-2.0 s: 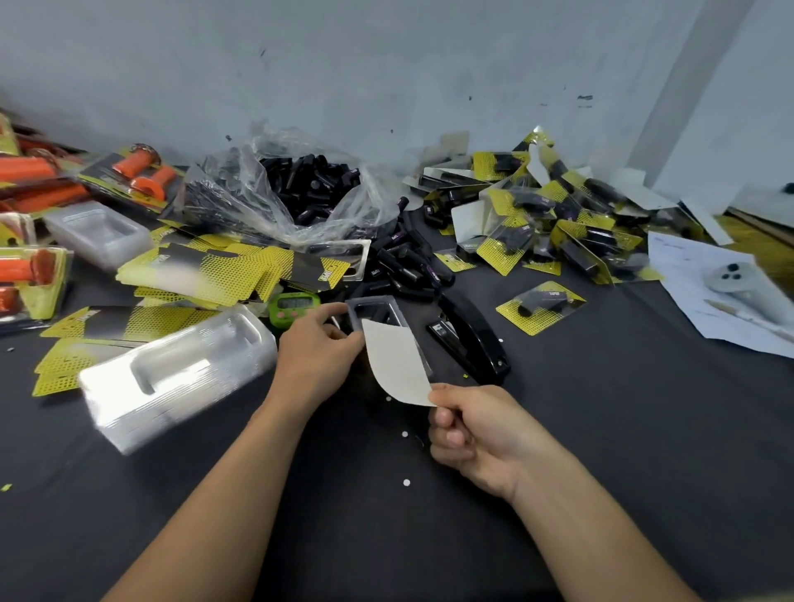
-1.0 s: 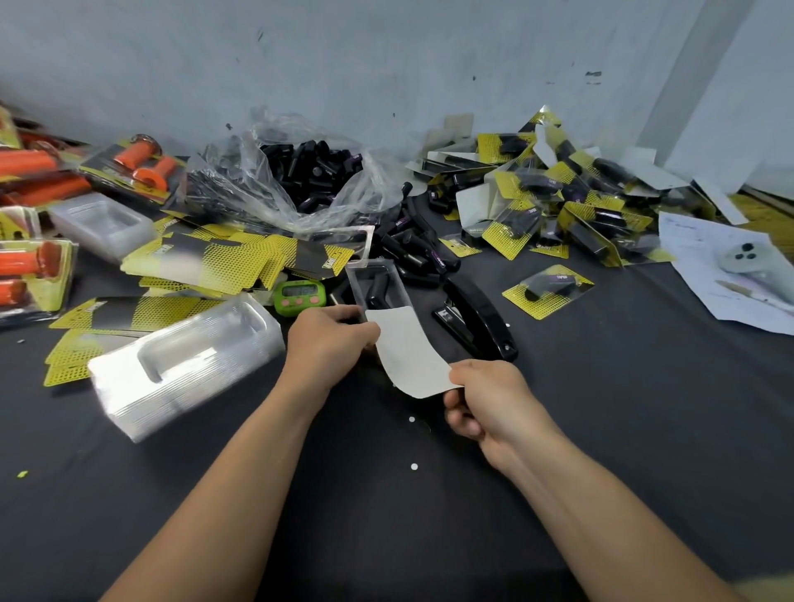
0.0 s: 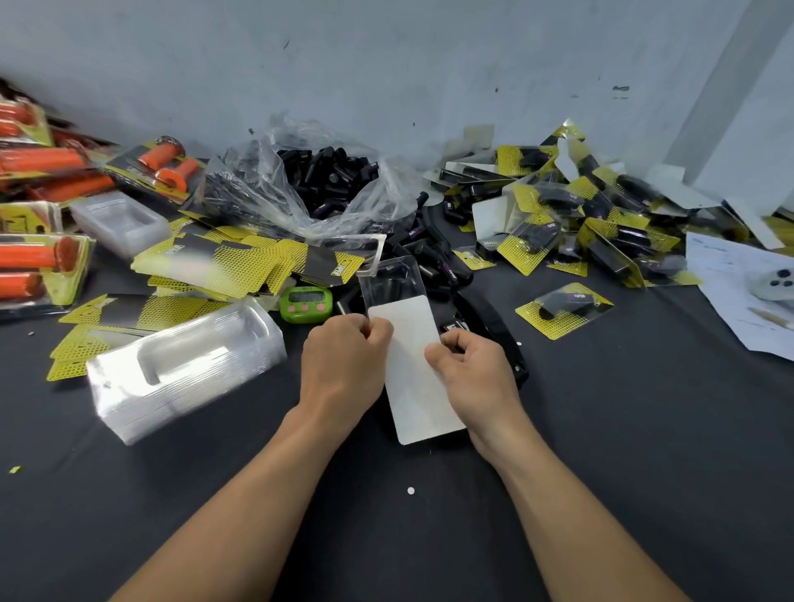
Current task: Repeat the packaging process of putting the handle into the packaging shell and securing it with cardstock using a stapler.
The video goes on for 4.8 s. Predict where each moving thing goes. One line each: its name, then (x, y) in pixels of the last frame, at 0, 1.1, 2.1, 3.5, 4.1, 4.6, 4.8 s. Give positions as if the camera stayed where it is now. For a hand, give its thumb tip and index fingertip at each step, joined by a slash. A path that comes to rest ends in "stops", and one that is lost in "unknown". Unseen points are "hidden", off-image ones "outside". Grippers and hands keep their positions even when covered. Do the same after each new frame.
black stapler: (493, 330) (493, 330) (493, 330) (422, 360) (411, 366) stops
yellow and white backing card: (416, 369) (401, 328) (398, 326) (341, 281) (352, 276) (359, 277) (361, 279)
clear shell with black handle: (395, 285) (399, 325) (396, 325) (336, 281) (347, 283) (355, 285) (356, 287)
left hand: (373, 320)/(364, 359) (365, 296)/(355, 287) (395, 307)/(416, 312) (326, 272)/(345, 259) (344, 282)/(362, 268) (353, 283)/(371, 270) (355, 284)/(372, 269)
right hand: (428, 346)/(427, 360) (424, 351)/(444, 380) (408, 369)/(412, 374) (402, 387)/(425, 347) (392, 391)/(409, 350) (393, 383)/(410, 345) (392, 379)/(411, 346)

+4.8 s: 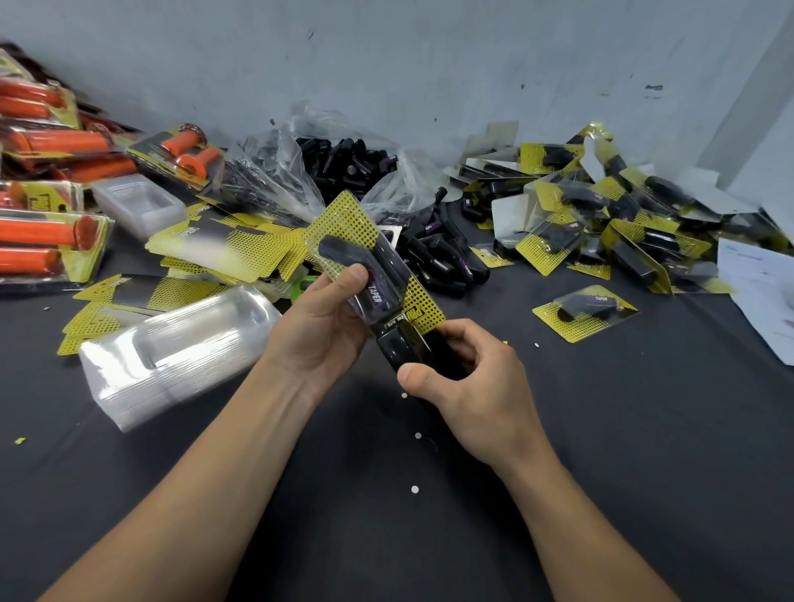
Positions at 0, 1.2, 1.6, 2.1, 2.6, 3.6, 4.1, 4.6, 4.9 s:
black stapler: (419, 353) (422, 353) (424, 349) (452, 366) (467, 350) stops
yellow and white backing card: (373, 267) (378, 271) (383, 276) (357, 280) (377, 295) (438, 317) (519, 276) (610, 231) (610, 231)
clear shell with black handle: (368, 276) (373, 278) (377, 283) (354, 283) (374, 295) (434, 317) hidden hidden hidden
left hand: (367, 272)/(385, 257) (370, 273)/(387, 259) (374, 277)/(395, 262) (356, 269)/(369, 261) (377, 282)/(389, 273) (373, 297)/(378, 292) (369, 291)/(385, 292) (376, 305)/(393, 300) (302, 247)/(329, 230)
right hand: (401, 371)/(422, 339) (407, 364)/(418, 340) (407, 359)/(422, 352) (431, 345)/(427, 337) (418, 334)/(433, 304) (495, 309)/(484, 331) (538, 255)/(500, 275) (421, 311)/(404, 290) (359, 331)/(360, 284)

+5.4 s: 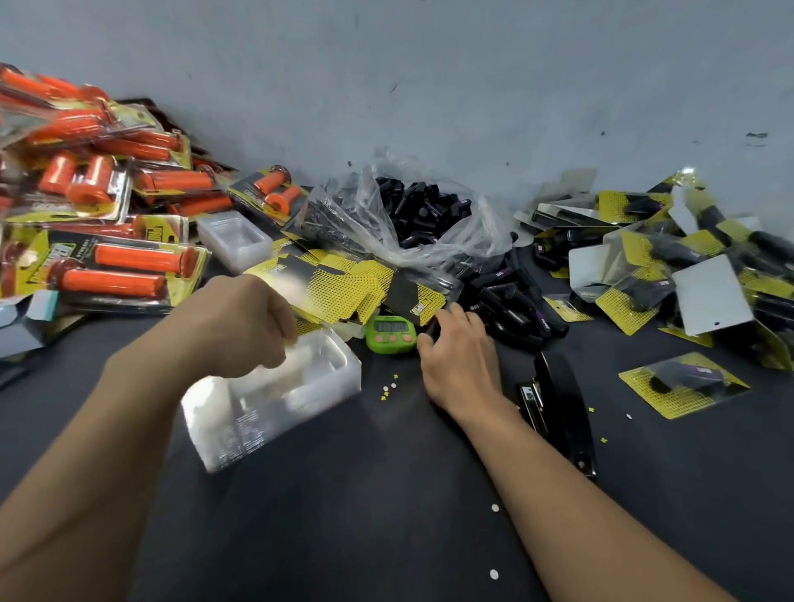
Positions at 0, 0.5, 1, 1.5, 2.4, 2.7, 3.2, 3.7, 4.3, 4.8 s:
clear plastic shell: hidden (299, 364) (305, 345) (445, 375) (454, 401) (464, 402) (464, 389) (449, 386) (454, 390) (456, 394)
black handle: (432, 329) (429, 330) (439, 357) (511, 362) (468, 390) (462, 392) (462, 383) (449, 352) (431, 357) (434, 353)
left hand: (270, 352)/(293, 345) (266, 322)/(292, 288) (295, 307)/(289, 308) (413, 344)/(416, 297) (435, 357)/(466, 377) (453, 373)/(469, 360) (466, 420)/(470, 345) (449, 410)/(461, 362) (449, 385)/(443, 328) (440, 374)/(442, 381)
right hand: (423, 331)/(435, 319) (425, 344)/(435, 300) (447, 362)/(437, 337) (495, 373)/(490, 348) (467, 400)/(444, 372) (485, 410)/(447, 383) (486, 404)/(452, 372) (480, 376)/(481, 329) (431, 286)/(430, 286) (420, 308)/(420, 303)

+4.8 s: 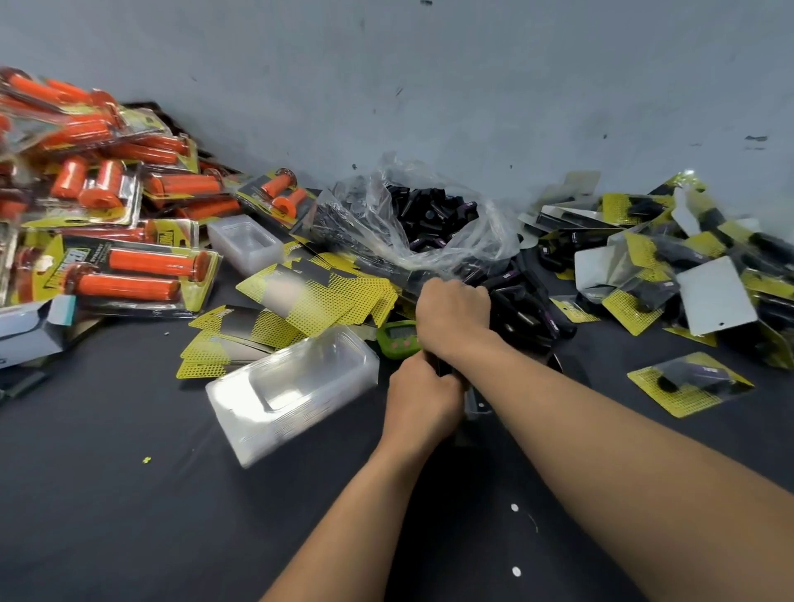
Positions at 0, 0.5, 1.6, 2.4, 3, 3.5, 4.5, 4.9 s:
clear plastic shell: (471, 395) (469, 381) (473, 360) (465, 351) (466, 342) (468, 340) (479, 344) (477, 343)
black handle: (448, 355) (450, 351) hidden hidden (478, 343) stops
yellow and white backing card: (409, 302) (493, 273) (467, 407) (470, 417) (484, 419) (486, 417) (488, 433) (490, 434)
left hand: (455, 375)/(457, 382) (463, 370)/(447, 332) (439, 362)/(437, 326) (444, 345)/(433, 323) (441, 363)/(442, 347) (450, 380)/(446, 354) (451, 376)/(450, 349) (453, 380)/(447, 344)
right hand: (432, 310)/(433, 305) (534, 306)/(519, 318) (483, 435)/(499, 413) (487, 443)/(495, 386) (517, 442)/(510, 419) (522, 443)/(512, 423) (494, 429)/(507, 406) (502, 435)/(504, 417)

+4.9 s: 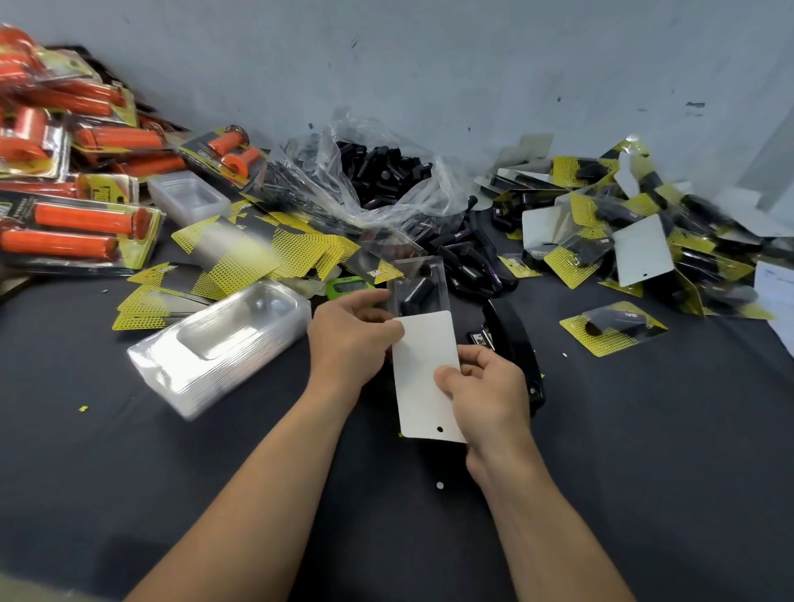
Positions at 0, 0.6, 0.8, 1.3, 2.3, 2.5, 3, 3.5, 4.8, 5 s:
clear plastic shell: (418, 292) (429, 281) (437, 282) (408, 323) (395, 322) (403, 317) (411, 322) (407, 330) stops
black handle: (418, 295) (429, 282) (436, 280) (424, 291) (399, 313) (404, 305) (407, 312) (406, 317) stops
yellow and white backing card: (429, 375) (428, 368) (427, 357) (408, 324) (393, 322) (402, 318) (412, 324) (409, 332) stops
left hand: (396, 327)/(390, 293) (411, 358)/(418, 309) (413, 320)/(412, 330) (401, 296)/(401, 287) (416, 317)/(428, 300) (416, 314)/(435, 292) (414, 318)/(424, 299) (419, 325)/(431, 309) (415, 326)/(430, 321) (417, 322)/(426, 317)
right hand: (440, 375)/(441, 357) (442, 356)/(450, 378) (437, 341)/(460, 386) (423, 368)/(416, 387) (404, 378)/(419, 360) (418, 362)/(432, 364) (433, 365)/(431, 355) (444, 358)/(440, 354) (419, 400)/(412, 371) (412, 383)/(443, 383)

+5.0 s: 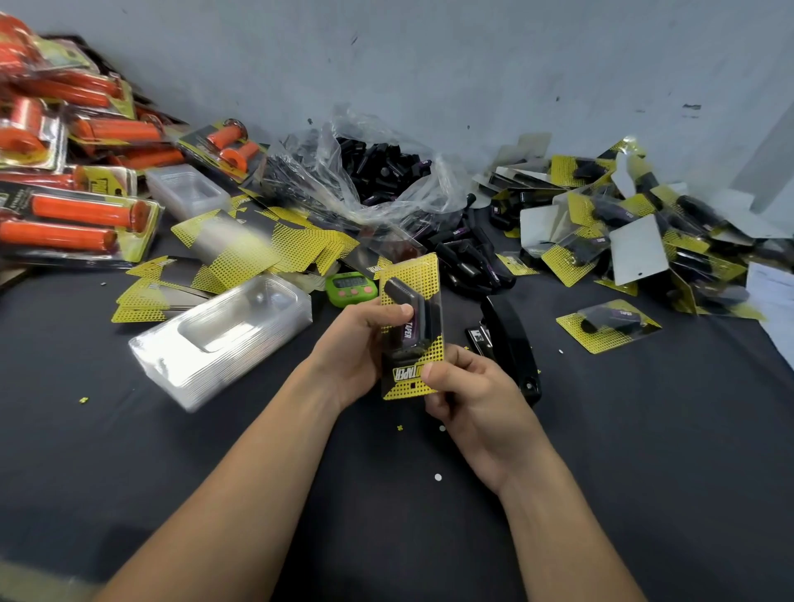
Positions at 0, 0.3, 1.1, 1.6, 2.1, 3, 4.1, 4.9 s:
black stapler: (507, 348) (507, 348) (507, 348) (507, 348) (493, 345) (438, 355) (444, 356) (447, 346)
clear plastic shell: (409, 325) (408, 321) (407, 319) (402, 313) (392, 304) (376, 282) (393, 282) (397, 286)
black handle: (408, 314) (406, 310) (404, 309) (399, 305) (389, 300) (370, 280) (387, 280) (390, 284)
yellow and white backing card: (411, 326) (409, 322) (408, 321) (404, 314) (393, 304) (380, 278) (397, 277) (400, 281)
left hand: (417, 318)/(426, 312) (410, 312)/(421, 306) (410, 319)/(417, 301) (414, 319)/(409, 290) (402, 312)/(399, 282) (375, 283)/(382, 262) (395, 288)/(402, 258) (400, 293)/(404, 263)
right hand: (411, 377)/(442, 377) (416, 375)/(440, 367) (430, 360)/(426, 355) (508, 326)/(510, 310) (481, 322)/(486, 311) (412, 394)/(422, 339) (411, 390)/(425, 338) (417, 365)/(424, 336)

